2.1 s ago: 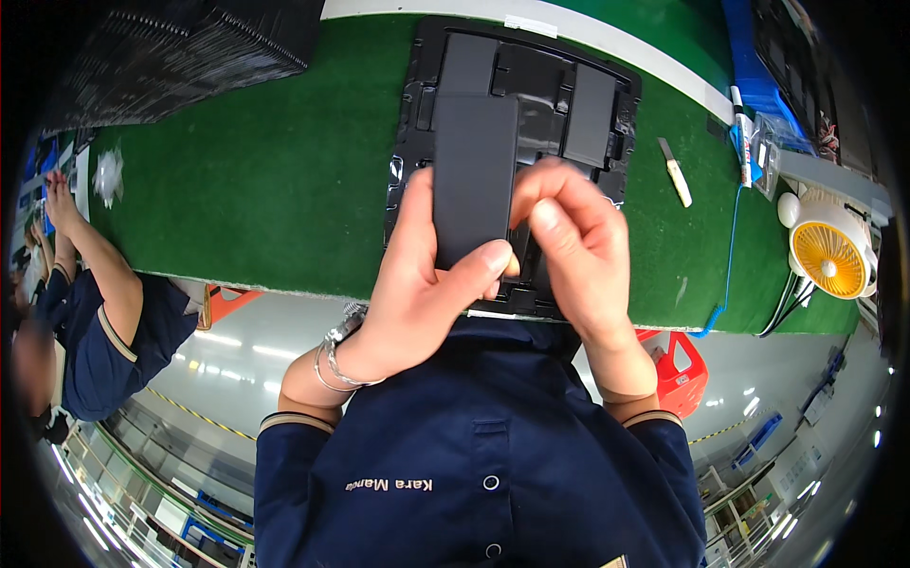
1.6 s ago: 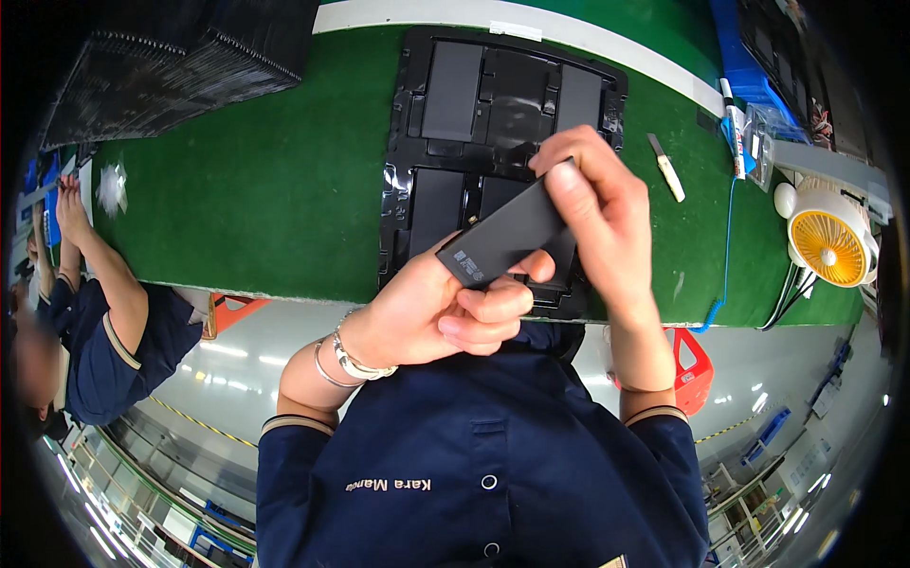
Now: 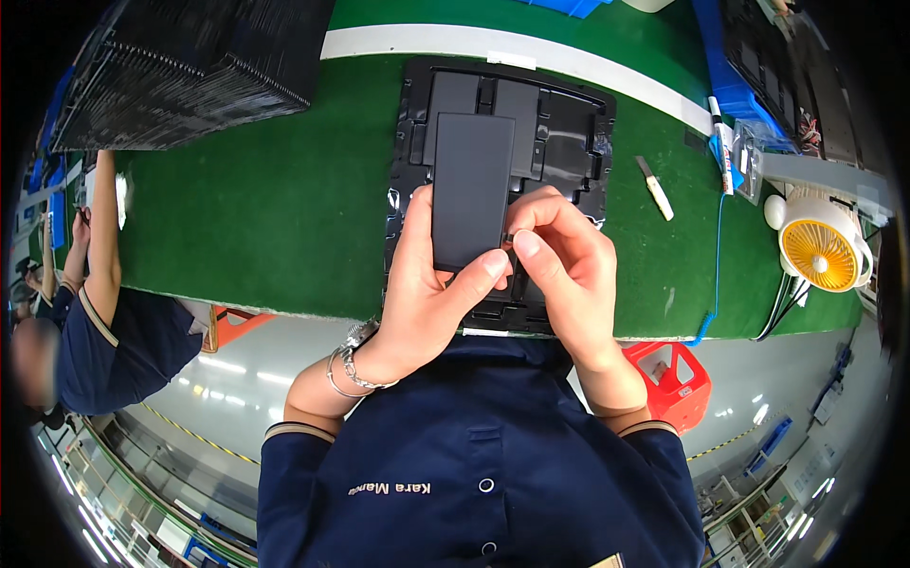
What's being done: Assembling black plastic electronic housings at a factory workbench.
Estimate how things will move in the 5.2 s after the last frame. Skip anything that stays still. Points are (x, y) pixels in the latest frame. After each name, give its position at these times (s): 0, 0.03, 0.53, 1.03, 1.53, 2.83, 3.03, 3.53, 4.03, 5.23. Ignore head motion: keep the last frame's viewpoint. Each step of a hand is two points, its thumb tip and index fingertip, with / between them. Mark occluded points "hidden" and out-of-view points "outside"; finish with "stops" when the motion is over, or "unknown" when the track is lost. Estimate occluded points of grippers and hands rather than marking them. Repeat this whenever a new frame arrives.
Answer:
flat black rectangular module: (519, 111) (519, 111) (519, 111) (519, 111) (519, 111) (519, 111) (519, 111) (537, 90) hidden hidden
flat black rectangular module: (471, 190) (472, 191) (475, 188) (470, 192) (524, 248) (565, 140) (565, 140) (582, 115) hidden hidden
black six-slot plastic tray: (515, 187) (515, 187) (515, 187) (515, 187) (515, 187) (515, 187) (515, 187) (494, 167) hidden hidden
left hand: (501, 255)/(473, 196) (501, 254)/(472, 195) (497, 257)/(463, 195) (491, 256)/(461, 197) (512, 248)/(531, 301) (400, 222)/(377, 173) (401, 222)/(382, 177) (392, 220)/(360, 144) unknown
right hand: (513, 238)/(510, 239) (512, 239)/(511, 240) (521, 228)/(508, 232) (506, 235)/(502, 240) (539, 199)/(544, 204) (620, 122)/(620, 105) (612, 211)/(624, 197) (671, 198)/(652, 183) (670, 173)/(651, 170) (737, 81)/(701, 64)

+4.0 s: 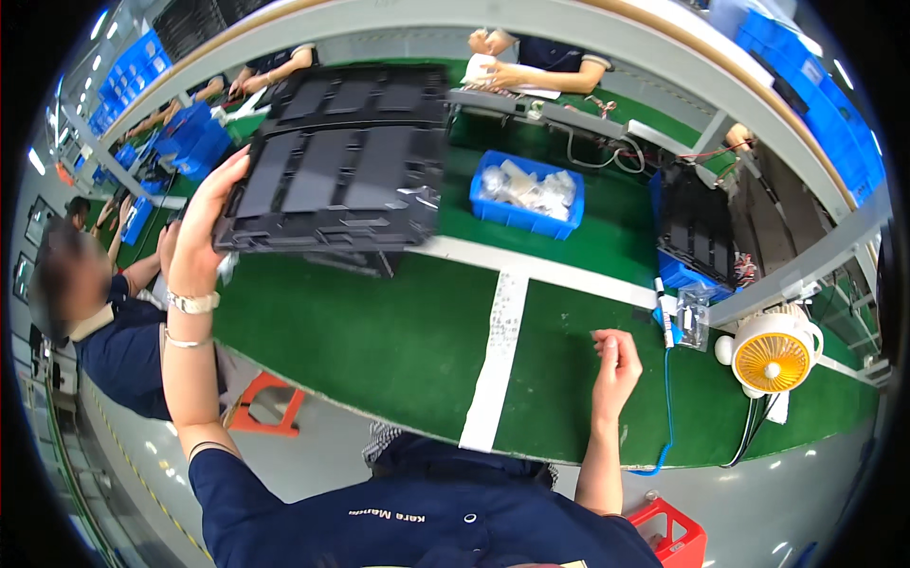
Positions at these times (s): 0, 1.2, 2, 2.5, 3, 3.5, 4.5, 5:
black six-slot plastic tray: (341, 142) (321, 134) (321, 134) (321, 134) (321, 134) (321, 134) hidden hidden
black plastic tray with white label: (697, 223) (697, 223) (596, 285) (479, 364) (477, 357) (482, 361) stops
clear sheet of small black stickers: hidden hidden hidden hidden (681, 314) (683, 309) (517, 322) (525, 317)
flat black rectangular module: hidden hidden (659, 276) (513, 316) (471, 301) (459, 306) stops
flat black rectangular module: hidden hidden (639, 313) (524, 352) (500, 321) (494, 317) (493, 304) (493, 304)
left hand: (244, 160)/(264, 145) (236, 146)/(228, 121) (398, 332)/(405, 306) (391, 362)/(399, 336) (388, 407)/(395, 383) (430, 410)/(444, 378) (511, 359)/(504, 347) (498, 357)/(496, 353)
right hand: (610, 337)/(599, 338) (673, 257)/(651, 254) (643, 383)/(623, 368) (574, 386)/(571, 397) (607, 345)/(617, 329) (641, 306)/(650, 294) (515, 342)/(529, 321) (539, 336)/(546, 322)

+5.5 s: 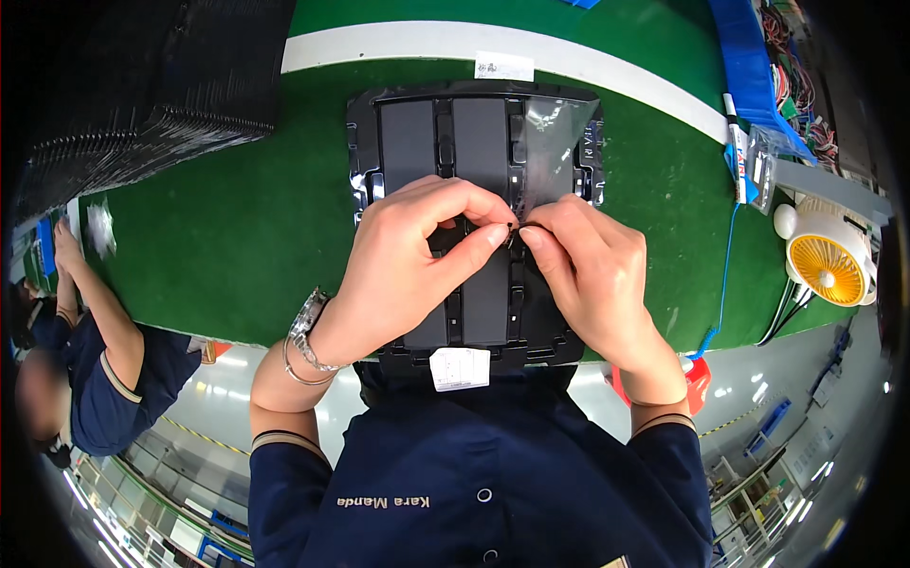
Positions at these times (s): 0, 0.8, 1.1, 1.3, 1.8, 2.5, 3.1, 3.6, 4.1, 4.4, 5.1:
small white-handled blade tool: hidden hidden hidden hidden (605, 199) (580, 235) hidden hidden hidden hidden hidden
clear sheet of small black stickers: (552, 159) (556, 173) (549, 184) (551, 181) (548, 171) (517, 175) (510, 157) (524, 171) (556, 183) (552, 201) (525, 161)
left hand: (495, 230)/(495, 219) (492, 245)/(497, 234) (487, 247)/(495, 234) (486, 241)/(494, 231) (502, 242)/(507, 214) (524, 279)/(522, 256) (504, 248)/(508, 236) (499, 245)/(500, 235) (504, 250)/(500, 235) (497, 248)/(498, 234) (497, 243)/(498, 231)
right hand: (521, 233)/(540, 230) (519, 250)/(538, 255) (512, 255)/(529, 254) (513, 243)/(534, 237) (568, 203)/(573, 218) (539, 243)/(552, 247) (527, 239)/(536, 232) (527, 242)/(547, 242) (521, 257)/(531, 256) (520, 253)/(533, 247) (526, 241)/(543, 244)

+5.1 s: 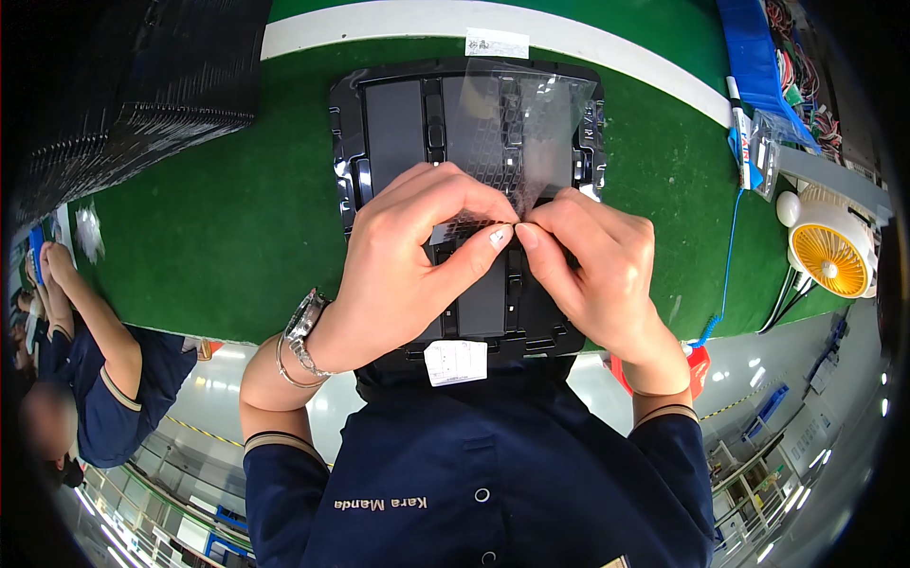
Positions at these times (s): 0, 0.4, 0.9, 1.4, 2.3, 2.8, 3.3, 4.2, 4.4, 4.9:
clear sheet of small black stickers: (520, 142) (539, 151) (545, 156) (525, 145) (529, 145) (531, 142) (517, 144) (663, 129) stops
flat black rectangular module: (394, 125) (394, 125) (394, 125) (394, 125) (394, 125) (394, 125) (394, 125) (398, 135) (404, 119) (476, 180)
left hand: (491, 231)/(492, 217) (492, 237)/(496, 221) (495, 234)/(497, 219) (495, 237)/(498, 220) (496, 237)/(496, 220) (497, 237)/(504, 222) (496, 231)/(506, 214) (377, 147)/(382, 93) (397, 139)/(395, 51) (496, 267)/(520, 221)
right hand: (522, 228)/(540, 231) (520, 242)/(532, 245) (523, 231)/(537, 228) (525, 230)/(546, 235) (529, 225)/(539, 226) (526, 231)/(543, 236) (585, 198)/(579, 211) (640, 132)/(633, 150) (606, 175)/(597, 190) (546, 237)/(547, 247)

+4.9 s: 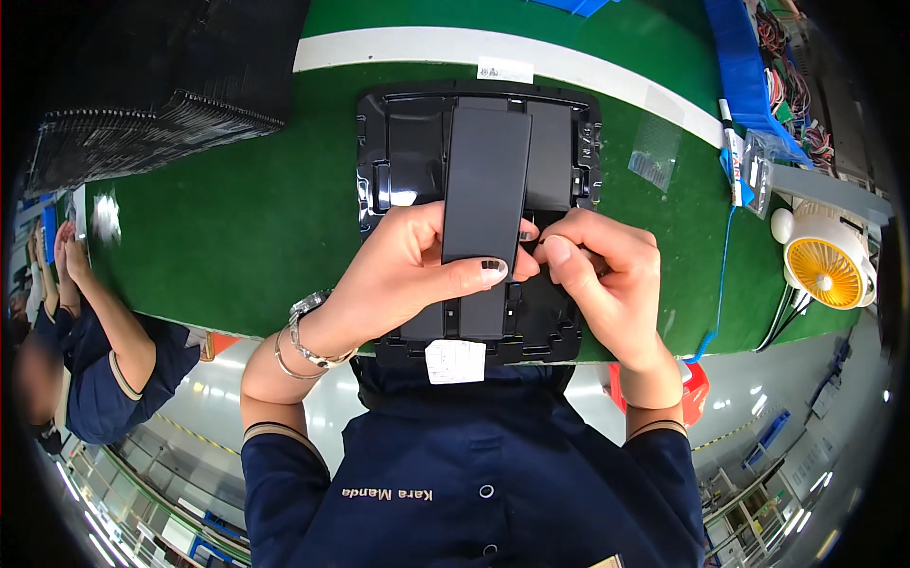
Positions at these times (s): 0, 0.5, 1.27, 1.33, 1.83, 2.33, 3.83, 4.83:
flat black rectangular module: (483, 192) (484, 196) (489, 199) (489, 200) (484, 198) (411, 149) (413, 155) (417, 137)
left hand: (499, 266)/(521, 229) (492, 268)/(504, 249) (489, 270)/(497, 253) (489, 269)/(497, 254) (486, 267)/(495, 249) (402, 183)/(397, 138) (404, 188)/(389, 120) (491, 265)/(480, 244)
right hand: (544, 244)/(545, 253) (526, 256)/(527, 262) (521, 257)/(519, 264) (521, 255)/(519, 263) (517, 252)/(529, 253) (596, 230)/(593, 229) outside (505, 268)/(508, 258)

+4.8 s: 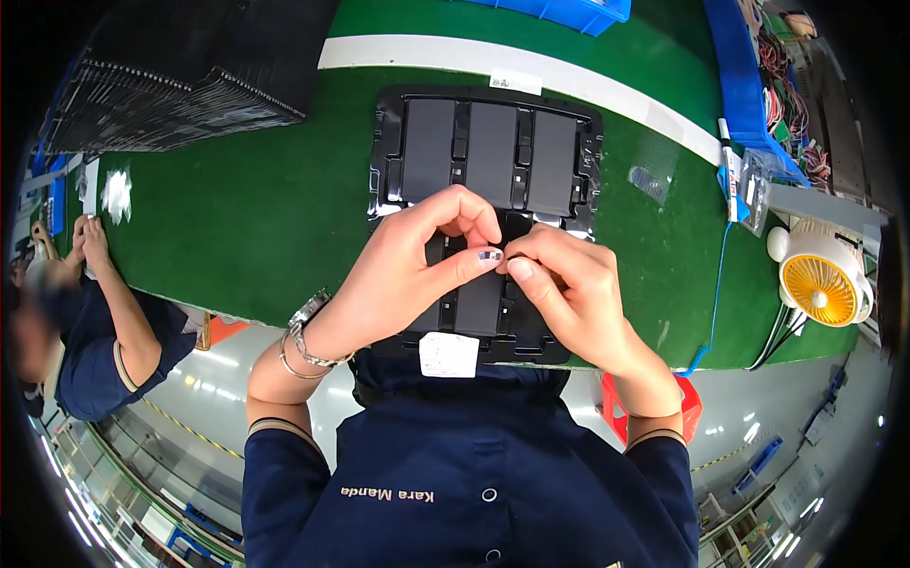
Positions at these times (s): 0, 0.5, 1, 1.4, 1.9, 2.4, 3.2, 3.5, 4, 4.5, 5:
flat black rectangular module: (492, 153) (492, 153) (493, 151) (494, 143) (503, 177) (510, 183) (510, 183) (507, 183) (480, 124) (496, 138) (496, 138)
left hand: (492, 261)/(483, 240) (504, 261)/(491, 245) (478, 197)/(492, 164) (486, 168)/(480, 111) (511, 230)/(530, 217) (508, 244)/(523, 231) (510, 246)/(522, 227) (508, 243)/(523, 223) (481, 169)/(485, 125) (497, 217)/(506, 179) (521, 250)/(516, 233)
right hand: (506, 264)/(509, 256) (514, 265)/(516, 263) (550, 236)/(550, 246) (573, 220)/(565, 239) (555, 230)/(552, 238) (540, 232)/(533, 244) (538, 235)/(531, 244) (534, 233)/(542, 238) (595, 192)/(589, 199) (561, 223)/(561, 223) (535, 253)/(536, 254)

